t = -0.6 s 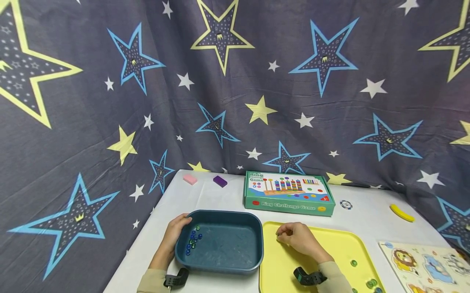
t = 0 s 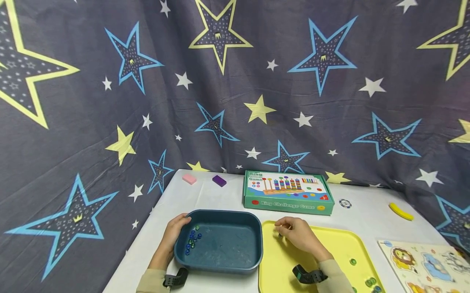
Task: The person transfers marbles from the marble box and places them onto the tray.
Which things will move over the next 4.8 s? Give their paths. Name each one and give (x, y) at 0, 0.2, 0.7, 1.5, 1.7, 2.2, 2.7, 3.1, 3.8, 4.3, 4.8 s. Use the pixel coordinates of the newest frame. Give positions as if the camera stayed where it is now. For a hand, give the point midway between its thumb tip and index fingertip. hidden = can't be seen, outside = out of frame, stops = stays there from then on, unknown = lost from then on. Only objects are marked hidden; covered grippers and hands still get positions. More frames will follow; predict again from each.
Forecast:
dark teal glass marble: (311, 253) (325, 259) (366, 278) stops
green glass marble: hidden hidden hidden hidden hidden (185, 252) (195, 238) (229, 222) (270, 230) (273, 237) (274, 237)
right hand: (282, 228) (276, 220) (237, 229) (199, 252) (197, 252) (196, 254) (207, 239) (242, 224) (281, 230) (282, 237) (281, 238)

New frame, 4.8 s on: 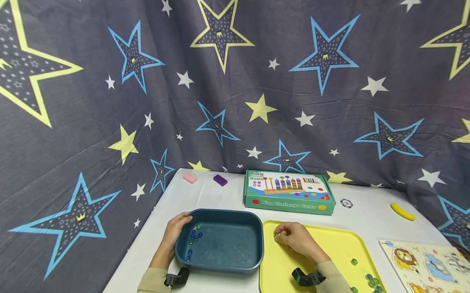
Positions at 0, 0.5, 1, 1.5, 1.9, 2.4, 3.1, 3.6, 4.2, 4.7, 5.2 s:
green glass marble: (277, 237) (366, 282) stops
blue glass marble: hidden hidden hidden hidden hidden hidden (182, 261) (181, 261) (191, 249) (226, 234) (265, 217)
right hand: (282, 237) (284, 232) (253, 228) (217, 248) (204, 254) (196, 257) (193, 262) (192, 263) (204, 249) (236, 237) (274, 223)

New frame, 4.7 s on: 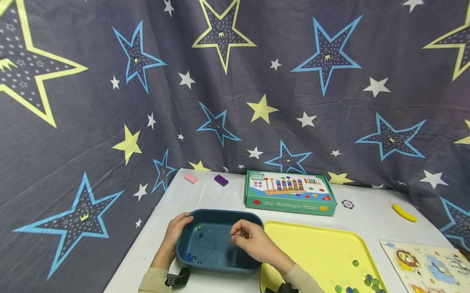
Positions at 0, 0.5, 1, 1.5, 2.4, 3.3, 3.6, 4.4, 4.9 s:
blue glass marble: (233, 236) (269, 221) (276, 231) (274, 237) (359, 282) stops
right hand: (238, 237) (275, 223) (282, 233) (279, 238) (281, 232) (233, 234) (219, 238) (196, 262) (201, 266)

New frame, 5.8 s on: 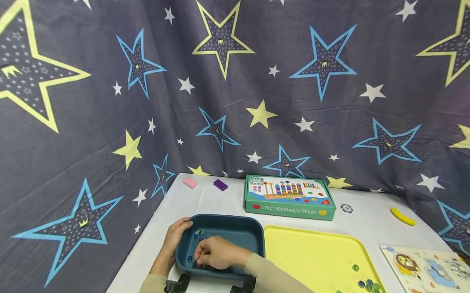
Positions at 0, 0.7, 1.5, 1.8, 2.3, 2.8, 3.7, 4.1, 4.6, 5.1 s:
dark green glass marble: (197, 262) (242, 227) (279, 225) (277, 233) (278, 237) (289, 244) stops
right hand: (204, 263) (250, 229) (285, 227) (283, 235) (282, 238) (282, 234) (235, 236) (222, 253) (209, 262) (197, 269)

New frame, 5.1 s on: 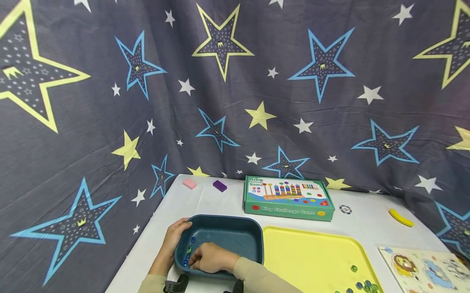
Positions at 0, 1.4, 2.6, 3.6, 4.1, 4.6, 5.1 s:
blue-green glass marble: (190, 265) (200, 257) (266, 229) (271, 238) (272, 237) (303, 249) (362, 271)
right hand: (196, 270) (208, 261) (271, 232) (277, 240) (277, 238) (268, 228) (231, 239)

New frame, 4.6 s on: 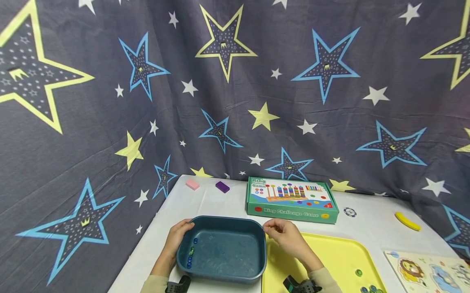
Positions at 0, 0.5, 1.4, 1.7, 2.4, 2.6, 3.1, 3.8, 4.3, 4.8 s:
blue-green glass marble: (306, 253) (368, 278) stops
dark blue glass marble: (189, 265) (189, 265) (189, 265) (189, 265) (190, 265) (192, 266) (225, 249) (273, 230) (279, 238) (277, 241)
right hand: (271, 230) (233, 241) (200, 265) (196, 266) (197, 271) (198, 271) (231, 252) (279, 231) (285, 239) (282, 243)

